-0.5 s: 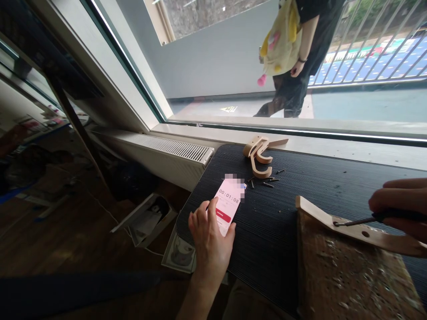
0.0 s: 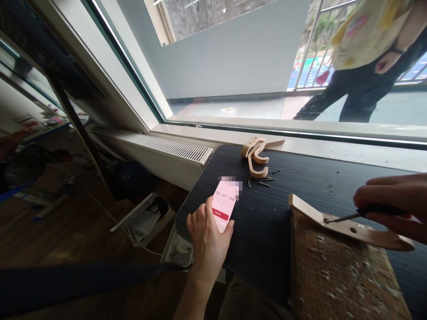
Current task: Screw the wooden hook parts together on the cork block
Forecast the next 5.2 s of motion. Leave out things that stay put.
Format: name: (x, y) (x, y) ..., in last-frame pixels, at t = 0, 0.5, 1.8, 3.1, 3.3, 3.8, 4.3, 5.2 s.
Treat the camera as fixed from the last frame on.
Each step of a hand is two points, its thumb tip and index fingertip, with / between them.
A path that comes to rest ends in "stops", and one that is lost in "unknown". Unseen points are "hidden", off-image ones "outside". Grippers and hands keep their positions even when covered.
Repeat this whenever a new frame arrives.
black-handled screwdriver: hidden (373, 215) (386, 215) (422, 221) (423, 221) (421, 226) (412, 230) (403, 229)
left hand: (226, 219)/(213, 197) (340, 233)/(338, 215) (342, 220)/(338, 226) (350, 223)/(348, 228) (356, 223)/(348, 227) (356, 224)/(350, 232) (355, 222)/(351, 231) (351, 223)/(348, 230)

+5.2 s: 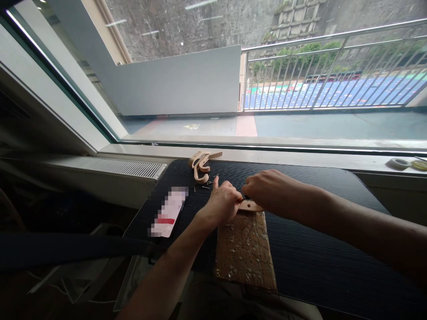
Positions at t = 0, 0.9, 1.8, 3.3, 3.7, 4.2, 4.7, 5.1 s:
black-handled screwdriver: (246, 196) hidden hidden (258, 196) (256, 194) (251, 187) (259, 189) (255, 196)
curved wooden hook: (242, 205) (242, 204) (238, 207) (241, 207) (242, 205) (241, 205) (240, 206) (240, 196)
left hand: (240, 201)/(240, 206) (239, 200)/(238, 205) (235, 205)/(234, 206) (238, 200)/(235, 203) (235, 199)/(236, 202) (239, 200)/(236, 203) (237, 203)/(236, 205) (235, 195)/(235, 198)
right hand: (259, 193)/(255, 202) (256, 195)/(252, 203) (239, 198)/(237, 203) (260, 201)/(259, 206) (257, 199)/(257, 205) (250, 194)/(258, 200) (257, 195)/(259, 202) (254, 202)/(255, 205)

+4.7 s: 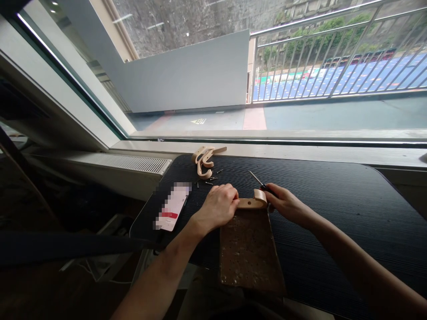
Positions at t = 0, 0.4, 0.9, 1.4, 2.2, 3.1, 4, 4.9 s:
black-handled screwdriver: (264, 186) (259, 194) (255, 180) (252, 179) (256, 189) (261, 199) stops
curved wooden hook: (242, 204) (242, 194) (235, 194) (233, 195) (236, 198) (240, 203) (240, 203) (241, 197)
brown cork block: (250, 246) (240, 242) (241, 246) stops
left hand: (239, 200)/(238, 202) (237, 192)/(237, 196) (231, 191)/(230, 196) (232, 191)/(233, 195) (233, 195)/(233, 199) (237, 199)/(237, 202) (240, 201)/(238, 203) (237, 196)/(237, 200)
right hand: (261, 193)/(263, 200) (258, 199)/(259, 202) (245, 186)/(245, 182) (241, 186)/(251, 194) (246, 195)/(257, 199) (254, 209)/(256, 204) (259, 208)/(264, 210) (260, 201)/(256, 201)

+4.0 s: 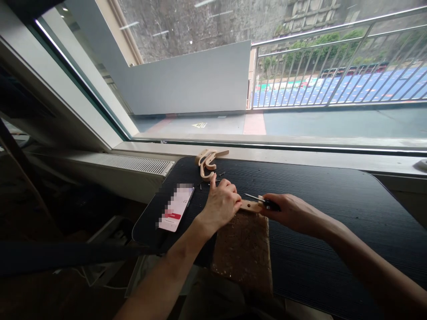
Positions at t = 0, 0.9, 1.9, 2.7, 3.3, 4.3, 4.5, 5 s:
black-handled screwdriver: (266, 203) (265, 201) (250, 195) (248, 195) hidden (234, 190) stops
right hand: (262, 210)/(267, 211) (263, 203)/(259, 203) (261, 194)/(260, 201) (257, 194)/(256, 202) (248, 194)/(248, 201) (242, 190)/(243, 193) (244, 186)/(245, 193) (243, 186)/(241, 193)

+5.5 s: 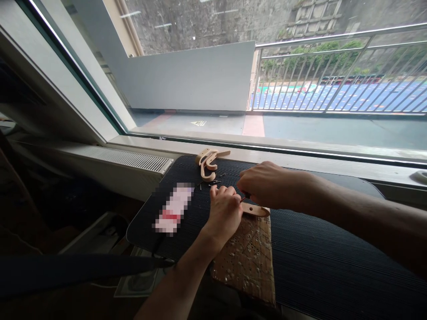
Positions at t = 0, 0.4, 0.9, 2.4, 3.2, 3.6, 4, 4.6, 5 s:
right hand: (255, 193)/(253, 198) (252, 193)/(251, 197) (249, 193)/(249, 194) (249, 196)/(249, 195) (245, 197)/(248, 202) (253, 192)/(251, 198) (246, 195)/(250, 200) (250, 195)/(253, 199) (254, 193)/(250, 197)

